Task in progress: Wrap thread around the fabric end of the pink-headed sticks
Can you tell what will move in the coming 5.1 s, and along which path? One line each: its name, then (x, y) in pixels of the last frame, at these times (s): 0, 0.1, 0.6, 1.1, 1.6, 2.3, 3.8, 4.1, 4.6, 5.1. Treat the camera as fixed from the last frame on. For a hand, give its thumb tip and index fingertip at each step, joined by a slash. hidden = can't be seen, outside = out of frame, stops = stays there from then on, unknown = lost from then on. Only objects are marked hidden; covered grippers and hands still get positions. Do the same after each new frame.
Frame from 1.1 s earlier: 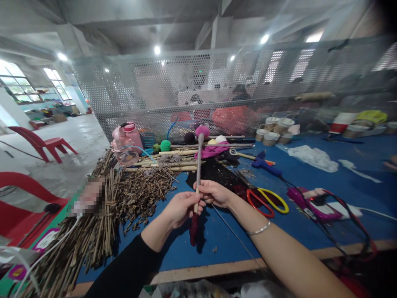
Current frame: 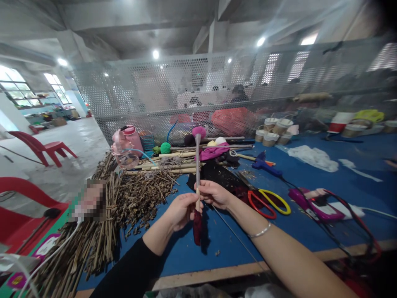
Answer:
pink-headed stick with gray wrapping: (198, 169) (198, 169) (199, 169) (201, 170) (201, 171) (196, 170) (189, 192) (184, 188) (184, 192) (183, 194)
thin gray thread: (231, 230) (231, 230) (232, 230) (231, 231) (233, 232) (233, 244) hidden hidden hidden hidden
left hand: (200, 194)/(202, 200) (202, 196)/(199, 201) (200, 194)/(202, 199) (198, 193)/(202, 197) (191, 186)/(190, 189) (203, 162)/(204, 165) (186, 139)/(182, 146) (170, 120)/(166, 127) (169, 116)/(173, 129) (151, 99)/(152, 103)
right hand: (197, 187)/(197, 189) (196, 189)/(198, 191) (197, 186)/(199, 190) (197, 186)/(196, 189) (195, 192)/(197, 195) (192, 200)/(198, 202) (201, 249)/(208, 253) (209, 253)/(217, 260) (204, 259)/(211, 266) (208, 263)/(214, 270)

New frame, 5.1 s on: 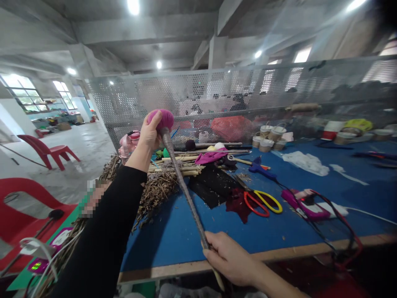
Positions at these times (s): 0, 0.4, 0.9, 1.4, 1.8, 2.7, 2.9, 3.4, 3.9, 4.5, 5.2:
pink-headed stick with gray wrapping: (185, 190) (186, 192) (202, 177) (199, 169) (201, 169) (201, 173) (201, 172) (202, 172) (200, 172) (201, 170) (199, 169)
thin gray thread: hidden hidden (230, 250) (225, 236) (224, 226) (229, 231) (229, 229) (230, 231) (228, 231) (226, 227) (224, 228)
left hand: (159, 110)/(159, 113) (169, 112)/(166, 114) (201, 186)/(195, 198) (204, 204)/(194, 205) (199, 192)/(203, 199) (201, 200)/(196, 204) (198, 194)/(200, 199) (199, 195)/(201, 201) (198, 194)/(201, 201) (198, 196)/(197, 203) (201, 202)/(194, 205)
right hand: (206, 251)/(211, 257) (206, 259)/(212, 263) (199, 199)/(203, 205) (192, 190)/(196, 196) (195, 186)/(196, 191) (197, 192)/(197, 194) (199, 188)/(197, 191) (198, 189)/(198, 192) (197, 189)/(195, 192) (195, 191)/(196, 194) (192, 192)/(197, 196)

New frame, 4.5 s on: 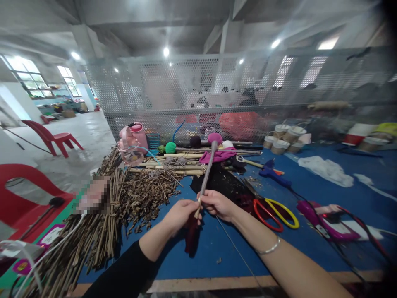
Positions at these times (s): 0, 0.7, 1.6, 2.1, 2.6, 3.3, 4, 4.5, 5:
left hand: (203, 203)/(201, 210) (206, 210)/(197, 212) (202, 200)/(205, 210) (203, 201)/(188, 188) (204, 202)/(193, 189) (200, 200)/(195, 192) (204, 202)/(197, 189) (207, 203)/(201, 191) (207, 204)/(205, 202)

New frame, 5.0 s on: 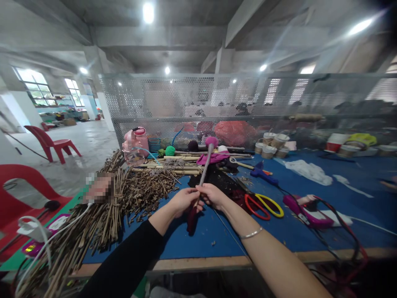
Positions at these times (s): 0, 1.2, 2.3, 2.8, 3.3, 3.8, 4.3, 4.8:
pink-headed stick with gray wrapping: (205, 171) (202, 172) (201, 167) (198, 166) (199, 163) (195, 167) (198, 165) (193, 167)
thin gray thread: (230, 233) (229, 231) (226, 224) (226, 222) (228, 220) (230, 226) (230, 225) (228, 223)
left hand: (203, 193)/(202, 194) (207, 199)/(200, 207) (203, 190)/(201, 197) (204, 190)/(202, 195) (205, 190)/(203, 196) (204, 196)/(197, 197) stops

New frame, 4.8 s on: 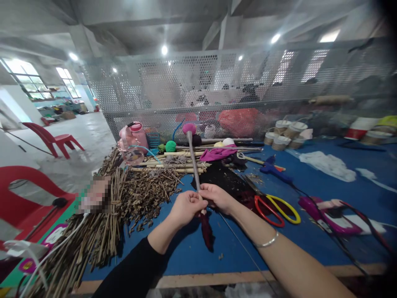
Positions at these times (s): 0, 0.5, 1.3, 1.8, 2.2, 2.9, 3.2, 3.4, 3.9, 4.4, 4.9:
pink-headed stick with gray wrapping: (195, 170) (211, 168) (210, 170) (210, 170) (203, 171) (206, 180) (207, 174) (210, 167) (204, 168) stops
thin gray thread: (236, 237) (239, 237) (238, 235) (239, 236) (242, 241) (242, 249) (243, 249) (244, 236) (240, 235) stops
left hand: (211, 203)/(203, 203) (207, 199)/(202, 203) (207, 198)/(205, 202) (205, 197)/(203, 202) (208, 214)/(201, 205) (207, 217)/(207, 229) (212, 211)/(202, 218) (212, 195)/(210, 204) (207, 199)/(200, 204) (209, 199)/(201, 204) (206, 202)/(201, 203)
right hand: (198, 192)/(200, 195) (201, 190)/(202, 192) (203, 192)/(203, 192) (202, 191)/(206, 193) (196, 199)/(201, 201) (200, 201)/(203, 205) (200, 200)/(202, 204) (204, 187)/(208, 192) (199, 190)/(202, 194) stops

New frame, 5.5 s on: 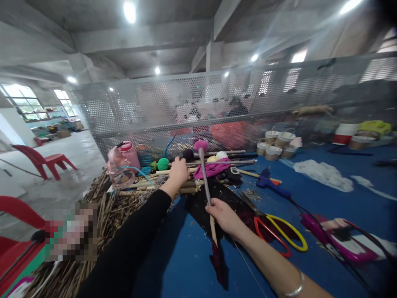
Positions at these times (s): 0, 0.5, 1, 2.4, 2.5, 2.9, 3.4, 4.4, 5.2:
pink-headed stick with gray wrapping: (206, 186) (206, 187) (199, 191) (194, 192) stops
thin gray thread: (249, 268) (241, 251) (242, 263) (240, 272) (241, 273) (240, 272) (240, 275) (239, 279) (237, 278)
black-headed stick: (189, 156) (189, 153) (174, 156) (175, 161) stops
green-headed stick: (163, 165) (163, 165) (158, 164) (156, 169) stops
left hand: (189, 168)/(186, 161) (193, 156)/(189, 150) (183, 156)/(180, 146) (203, 231)/(199, 236) (203, 230)/(201, 235) (207, 238)/(199, 241) (203, 233)/(197, 237) (205, 235)/(200, 238) (200, 230)/(194, 236)
right hand: (205, 208)/(209, 210) (206, 210)/(208, 210) (200, 215)/(202, 214) (198, 218)/(196, 217) (198, 218)/(196, 217) (196, 219)/(198, 217) (193, 218)/(195, 218) stops

